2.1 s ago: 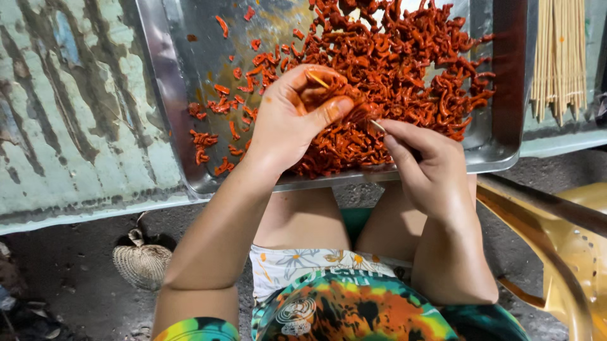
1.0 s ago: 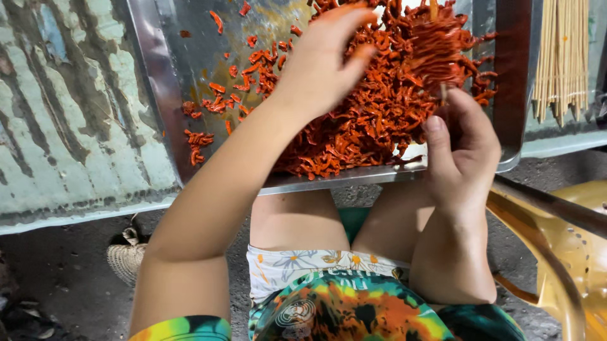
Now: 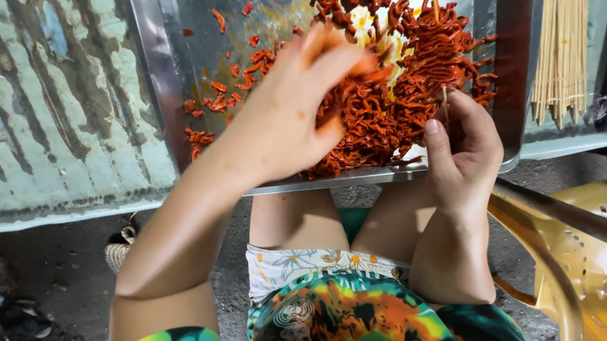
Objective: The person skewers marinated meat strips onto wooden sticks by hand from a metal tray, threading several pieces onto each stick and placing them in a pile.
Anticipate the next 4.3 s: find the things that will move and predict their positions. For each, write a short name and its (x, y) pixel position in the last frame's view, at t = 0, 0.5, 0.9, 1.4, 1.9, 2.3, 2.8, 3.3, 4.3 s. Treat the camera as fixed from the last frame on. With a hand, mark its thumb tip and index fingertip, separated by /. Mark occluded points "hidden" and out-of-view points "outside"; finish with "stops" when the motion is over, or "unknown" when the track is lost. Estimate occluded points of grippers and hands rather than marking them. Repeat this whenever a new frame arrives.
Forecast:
wooden skewer loaded with red meat: (439, 45) (418, 64) (418, 72) (412, 76) (369, 104) (365, 110) (363, 113) (366, 106) (361, 106)
red marinated meat strip: hidden hidden hidden (310, 33) (309, 73) (320, 72) (318, 79) (323, 78) (341, 87)
left hand: (328, 116)/(350, 75) (361, 107)/(363, 101) (355, 101)/(356, 86) (292, 45)/(296, 26) (301, 67)/(298, 39) (312, 79)/(307, 42) (314, 89)/(318, 60) (307, 79)/(305, 58) (335, 97)/(337, 81)
right hand: (431, 122)/(447, 101) (436, 123)/(442, 104) (439, 122)/(445, 99) (434, 123)/(438, 107) (402, 137)/(409, 112) (398, 138)/(406, 110) (396, 140)/(405, 107) (399, 134)/(413, 99) (396, 135)/(405, 103)

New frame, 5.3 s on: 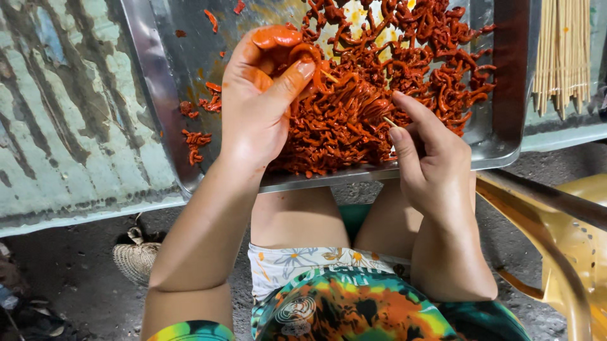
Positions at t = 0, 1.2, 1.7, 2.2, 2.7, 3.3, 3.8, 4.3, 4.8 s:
wooden skewer loaded with red meat: (358, 97) (358, 96) (347, 87) (344, 79) (344, 76) (346, 75) (346, 79) (345, 79) (351, 78)
red marinated meat strip: (313, 64) (340, 75) (328, 58) hidden hidden hidden hidden hidden hidden
left hand: (307, 69)/(290, 42) (330, 83)/(329, 69) (341, 79)/(327, 48) (352, 91)/(329, 58) (358, 90)/(333, 51) (368, 98)/(346, 56) (339, 73)/(325, 50) (350, 81)/(328, 46) (253, 52)/(245, 35)
right hand: (393, 129)/(402, 95) (388, 129)/(396, 96) (382, 133)/(378, 111) (379, 133)/(373, 116) (379, 132)/(375, 112) (380, 129)/(381, 112) (380, 129)/(379, 111) (378, 129)/(377, 111) (390, 131)/(390, 113)

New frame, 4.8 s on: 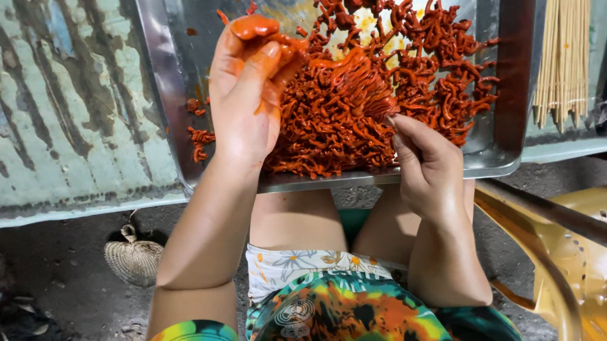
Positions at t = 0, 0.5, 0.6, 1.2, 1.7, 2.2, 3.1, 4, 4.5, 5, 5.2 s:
wooden skewer loaded with red meat: (360, 85) (350, 93) (349, 94) (352, 90) (350, 91) (348, 92) (355, 72) (352, 64) (340, 18) outside outside
red marinated meat strip: (289, 45) (308, 48) (307, 48) (320, 55) (326, 64) (330, 69) hidden hidden hidden hidden hidden
left hand: (268, 56)/(262, 39) (304, 57)/(287, 33) (304, 56)/(287, 35) (300, 58)/(297, 46) (308, 65)/(307, 51) (317, 70)/(320, 59) (370, 96)/(364, 74) (372, 98)/(362, 75) unknown
right hand: (397, 137)/(397, 120) (389, 142)/(387, 125) (389, 141)/(387, 124) (392, 138)/(392, 120) (392, 139)/(391, 122) (390, 139)/(390, 123) (390, 133)/(387, 121) (386, 133)/(383, 117) (418, 128)/(434, 98) (444, 139)/(443, 110) (422, 144)/(412, 123)

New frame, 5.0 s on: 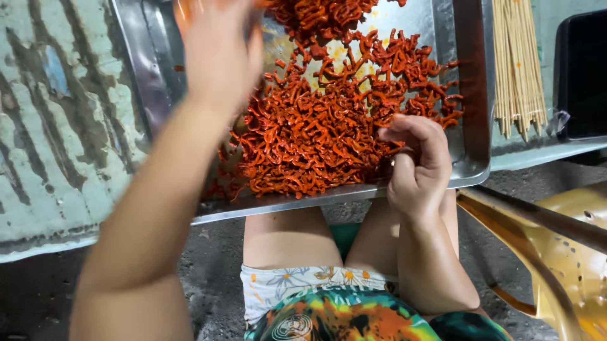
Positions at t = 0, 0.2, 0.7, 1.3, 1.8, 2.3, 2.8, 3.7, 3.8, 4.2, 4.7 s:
thin wooden skewer: hidden hidden hidden hidden hidden hidden hidden (410, 55) (426, 80) (424, 65) (334, 105)
red marinated meat strip: hidden hidden hidden hidden hidden hidden hidden hidden hidden (304, 79) (268, 84)
left hand: (256, 55)/(256, 31) (279, 143)/(277, 128) (290, 176)/(284, 160) (288, 177)/(284, 163) (287, 176)/(284, 162) (286, 176)/(284, 162) (335, 175)/(338, 158) (298, 109)/(298, 90) (308, 93)/(308, 78) (310, 77)/(305, 68) (264, 88)/(271, 80)
right hand: (405, 149)/(399, 123) (385, 154)/(373, 136) (516, 143)/(550, 115) (519, 142)/(569, 107) (515, 144)/(550, 114) (529, 153)/(577, 116) (503, 256)/(548, 219) (389, 135)/(378, 132) (389, 137)/(394, 122) (405, 130)/(392, 109) (376, 145)/(363, 118)

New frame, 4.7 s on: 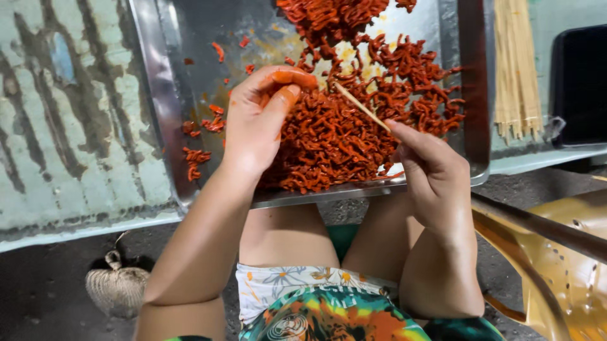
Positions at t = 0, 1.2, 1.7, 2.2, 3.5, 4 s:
thin wooden skewer: (364, 109) (346, 122) (345, 125) (347, 127) (356, 114) (349, 115)
red marinated meat strip: (303, 83) (305, 101) (307, 103) (315, 102) (327, 98) (317, 96)
left hand: (299, 88)/(307, 80) (302, 105)/(299, 79) (305, 108)/(300, 83) (312, 114)/(309, 91) (317, 122)/(313, 94) (292, 88)/(282, 73)
right hand: (404, 151)/(394, 124) (393, 151)/(384, 133) (391, 154)/(383, 135) (391, 153)/(383, 136) (391, 147)/(385, 127) (386, 144)/(379, 126)

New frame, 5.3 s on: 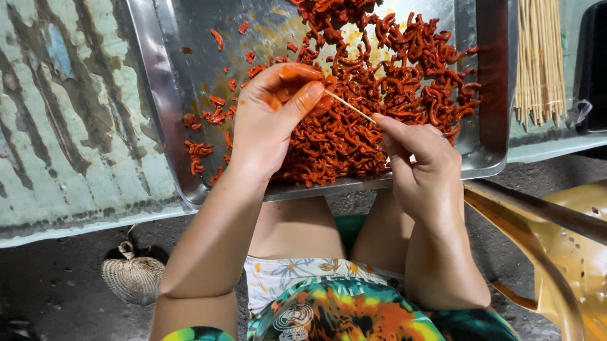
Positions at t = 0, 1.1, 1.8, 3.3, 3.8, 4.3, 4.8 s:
thin wooden skewer: (348, 105) (395, 74) (444, 66) (379, 82) (355, 96) (357, 99) (357, 93)
heap of red marinated meat strips: (358, 116) (357, 110) (369, 105) (367, 113) stops
red marinated meat strip: (325, 85) (408, 99) (449, 93) (400, 106) (381, 116) (380, 118) (386, 114)
left hand: (315, 91)/(313, 77) (339, 137)/(352, 96) (403, 64)/(394, 30) (317, 78)/(315, 71) (319, 75)/(322, 62) (321, 83)/(321, 68) (321, 99)/(319, 74)
right hand: (387, 139)/(381, 117) (418, 125)/(413, 116) (451, 120)/(448, 111) (413, 138)/(410, 114) (406, 147)/(396, 121) stops

